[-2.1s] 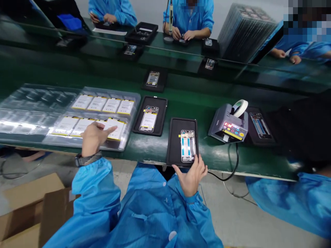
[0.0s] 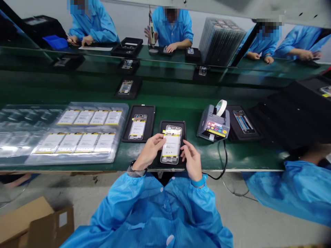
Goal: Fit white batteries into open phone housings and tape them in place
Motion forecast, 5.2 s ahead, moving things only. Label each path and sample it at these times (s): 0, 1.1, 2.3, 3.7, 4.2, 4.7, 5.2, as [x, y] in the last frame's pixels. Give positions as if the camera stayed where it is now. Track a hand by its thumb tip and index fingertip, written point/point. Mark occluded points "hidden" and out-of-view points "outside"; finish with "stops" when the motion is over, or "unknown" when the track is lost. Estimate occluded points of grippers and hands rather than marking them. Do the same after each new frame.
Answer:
open phone housing: [171, 144] [165, 149] [163, 166] [164, 168] [163, 171] [166, 158] [166, 155]
white battery with yellow edges: [171, 145] [164, 152] [162, 171] [163, 174] [163, 177] [166, 160] [166, 157]
left hand: [169, 140]/[168, 139] [165, 146]/[158, 136] [165, 159]/[166, 158] [166, 162]/[166, 162] [167, 160]/[167, 160] [165, 153]/[166, 151] [164, 150]/[166, 147]
right hand: [184, 146]/[183, 141] [168, 156]/[170, 150] [167, 161]/[166, 161] [169, 164]/[172, 172] [168, 161]/[168, 165] [216, 140]/[215, 143] [213, 134]/[214, 141]

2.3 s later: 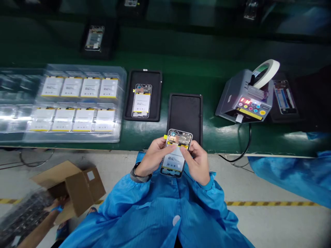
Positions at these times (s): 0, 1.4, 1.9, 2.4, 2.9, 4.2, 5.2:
open phone housing: [176, 152] [178, 156] [177, 159] [181, 143] [180, 141] [169, 128] [176, 136]
white battery with yellow edges: [175, 157] [177, 161] [176, 165] [181, 145] [179, 143] [170, 130] [176, 141]
small piece of white tape: [239, 118] [239, 118] [239, 118] [239, 118] [241, 119] [190, 138] [183, 134]
left hand: [179, 145]/[179, 143] [182, 150]/[180, 148] [182, 147]/[180, 145] [179, 137]/[178, 133] [178, 134]/[177, 128] [169, 123]/[162, 110] [178, 132]/[179, 129]
right hand: [182, 148]/[180, 147] [184, 152]/[187, 160] [183, 148]/[183, 152] [246, 123]/[241, 127] [242, 115]/[241, 124] [190, 143]/[187, 142] [186, 134]/[186, 138]

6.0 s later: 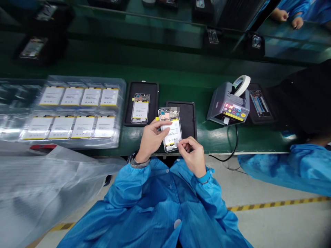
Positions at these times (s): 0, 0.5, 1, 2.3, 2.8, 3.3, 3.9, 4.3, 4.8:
black phone tray: [182, 125] [182, 125] [182, 125] [195, 69] [155, 49] stops
open phone housing: [170, 130] [171, 129] [172, 131] [201, 62] [153, 45] stops
white battery with yellow edges: [171, 132] [172, 133] [172, 134] [201, 65] [153, 48] stops
black phone tray: hidden hidden hidden hidden hidden [180, 147] [174, 128] stops
open phone housing: hidden hidden hidden hidden hidden [178, 129] [176, 122] [176, 121] [178, 124]
white battery with yellow edges: hidden hidden [82, 126] [82, 126] [82, 126] [82, 126] [81, 125] [103, 123] [172, 124]
left hand: [171, 129]/[172, 124] [171, 129]/[172, 123] [173, 130]/[173, 125] [190, 91]/[189, 81] [119, 83]/[117, 87] [81, 127]/[69, 126] [85, 120]/[68, 127] [107, 122]/[98, 123] [173, 127]/[166, 123]
right hand: [179, 143]/[179, 147] [179, 143]/[179, 146] [175, 145]/[181, 136] unknown

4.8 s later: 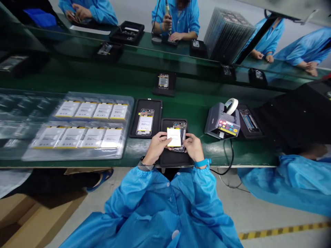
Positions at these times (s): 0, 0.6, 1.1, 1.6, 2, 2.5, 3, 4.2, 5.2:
open phone housing: [179, 137] [179, 140] [175, 151] [179, 156] [179, 158] [180, 158] [183, 158] [181, 141] [180, 140]
white battery with yellow edges: [174, 137] [177, 142] [174, 154] [177, 163] [177, 165] [178, 165] [180, 163] [180, 144] [180, 142]
small piece of white tape: [221, 135] [221, 135] [221, 135] [221, 135] [221, 135] [221, 135] [221, 135] [191, 151] [180, 152]
left hand: [176, 139]/[169, 135] [174, 143]/[167, 137] [178, 145]/[176, 143] [179, 155]/[178, 153] [177, 157]/[177, 157] [178, 158]/[177, 159] [181, 153]/[177, 154] [176, 141]/[176, 137] [174, 137]/[175, 133]
right hand: [183, 140]/[185, 135] [182, 148]/[185, 141] [180, 152]/[182, 146] [181, 155]/[181, 154] [181, 158]/[181, 155] [182, 158]/[181, 158] [189, 150]/[188, 153] [200, 149]/[199, 150] [181, 153]/[181, 157]

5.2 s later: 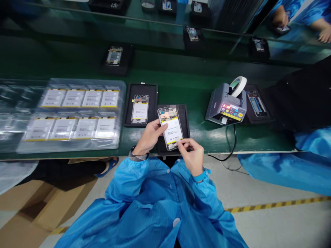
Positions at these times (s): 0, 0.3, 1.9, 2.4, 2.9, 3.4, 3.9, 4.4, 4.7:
black phone tray: [174, 129] [174, 129] [189, 57] [149, 60] stops
open phone housing: [171, 128] [171, 129] [197, 47] [148, 57] stops
white battery with yellow edges: [172, 131] [172, 132] [194, 51] [149, 58] stops
black phone tray: hidden hidden hidden hidden [196, 135] [175, 134] stops
open phone housing: hidden hidden hidden hidden [196, 127] [174, 132] stops
white battery with yellow edges: [62, 129] [62, 129] [62, 129] [62, 129] [75, 127] [91, 125] [170, 131] [174, 133] [174, 135]
left hand: [170, 125]/[172, 120] [170, 126]/[172, 122] [172, 83]/[167, 75] [47, 126]/[42, 129] unknown
right hand: [178, 142]/[179, 145] [177, 142]/[185, 135] unknown

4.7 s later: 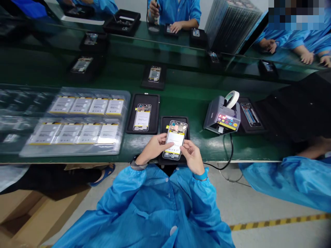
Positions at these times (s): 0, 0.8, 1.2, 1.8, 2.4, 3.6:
open phone housing: [175, 140] [173, 159] [173, 160] [173, 163] [171, 149] [170, 139]
white battery with yellow edges: [174, 143] [171, 164] [171, 165] [171, 169] [171, 151] [170, 142]
small piece of white tape: [221, 130] [221, 130] [221, 130] [221, 130] [221, 130] [176, 151]
left hand: [176, 145]/[172, 136] [177, 152]/[174, 149] [176, 153]/[174, 150] [178, 156]/[176, 152] [172, 141]/[171, 139] [167, 130]/[168, 128]
right hand: [180, 146]/[180, 142] [178, 157]/[178, 157] [177, 156]/[177, 157] [177, 156]/[177, 157] [224, 131]/[223, 135] [178, 152]/[178, 154]

